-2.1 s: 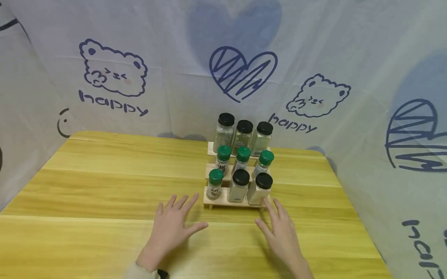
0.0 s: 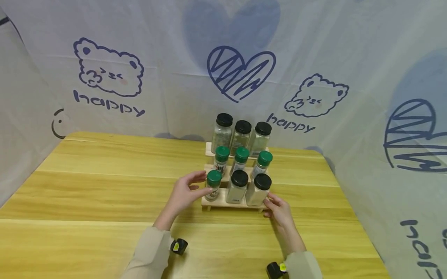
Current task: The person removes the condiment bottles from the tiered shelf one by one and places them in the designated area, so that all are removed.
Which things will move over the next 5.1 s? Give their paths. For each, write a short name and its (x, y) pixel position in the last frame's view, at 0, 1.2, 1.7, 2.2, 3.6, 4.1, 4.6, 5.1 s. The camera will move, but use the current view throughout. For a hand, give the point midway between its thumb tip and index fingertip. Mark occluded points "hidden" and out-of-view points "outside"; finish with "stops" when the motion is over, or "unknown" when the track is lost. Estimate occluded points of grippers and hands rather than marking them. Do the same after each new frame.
small green-capped spice bottle: (212, 186) (211, 186) (205, 184) (198, 181) (195, 171) (198, 169) stops
left hand: (209, 178) (213, 175) (205, 174) (199, 171) (196, 162) (198, 160) stops

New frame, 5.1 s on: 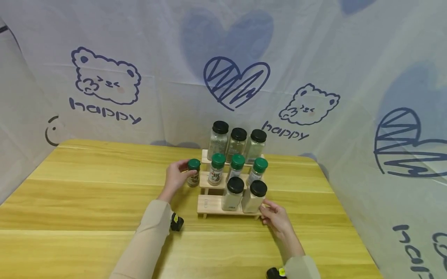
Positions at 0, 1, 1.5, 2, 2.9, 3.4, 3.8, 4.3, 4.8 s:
left hand: (194, 164) (192, 166) (190, 168) (191, 171) (209, 182) (220, 184) (225, 185) (229, 185) (232, 185)

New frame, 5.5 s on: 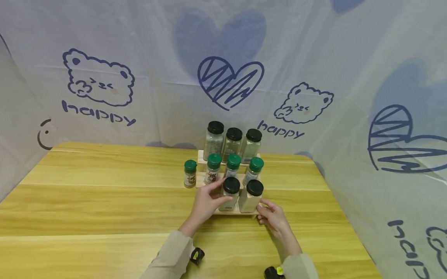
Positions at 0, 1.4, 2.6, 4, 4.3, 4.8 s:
black-capped square jar of grayish seasoning: (229, 195) (215, 195) (196, 195) (178, 186) (177, 183) (176, 178)
left hand: (227, 185) (213, 187) (195, 187) (177, 178) (176, 175) (175, 170)

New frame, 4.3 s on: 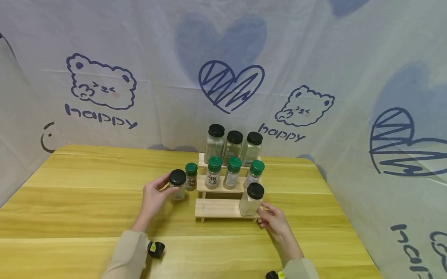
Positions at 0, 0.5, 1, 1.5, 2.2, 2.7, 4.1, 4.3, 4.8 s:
black-capped square jar of grayish seasoning: (177, 185) (177, 181) (176, 178) stops
left hand: (177, 177) (176, 173) (176, 169) (175, 167) (176, 167) (175, 167) (172, 176) (174, 177) (182, 181)

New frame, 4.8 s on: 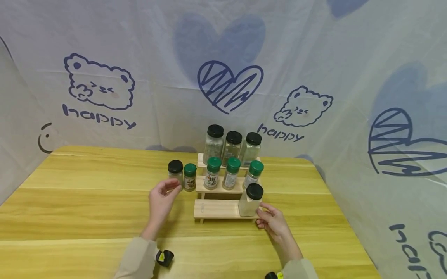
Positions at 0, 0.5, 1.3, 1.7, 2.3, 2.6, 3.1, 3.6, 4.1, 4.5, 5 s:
left hand: (180, 181) (191, 184) (213, 190) (221, 187) (235, 185) (240, 185) (248, 184) (252, 185) (253, 188) stops

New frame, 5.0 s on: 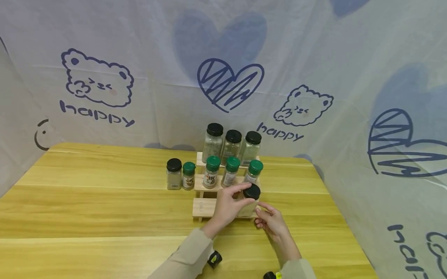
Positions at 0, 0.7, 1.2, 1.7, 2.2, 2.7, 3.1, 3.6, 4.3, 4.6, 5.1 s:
black-capped square jar of beige powder: (248, 201) (238, 200) (231, 201) (222, 199) (213, 198) (202, 197) (193, 195) (180, 194) (164, 189) (158, 184) (156, 179)
left hand: (250, 189) (241, 188) (233, 189) (223, 187) (213, 185) (203, 184) (193, 183) (180, 183) (164, 179) (158, 174) (157, 168)

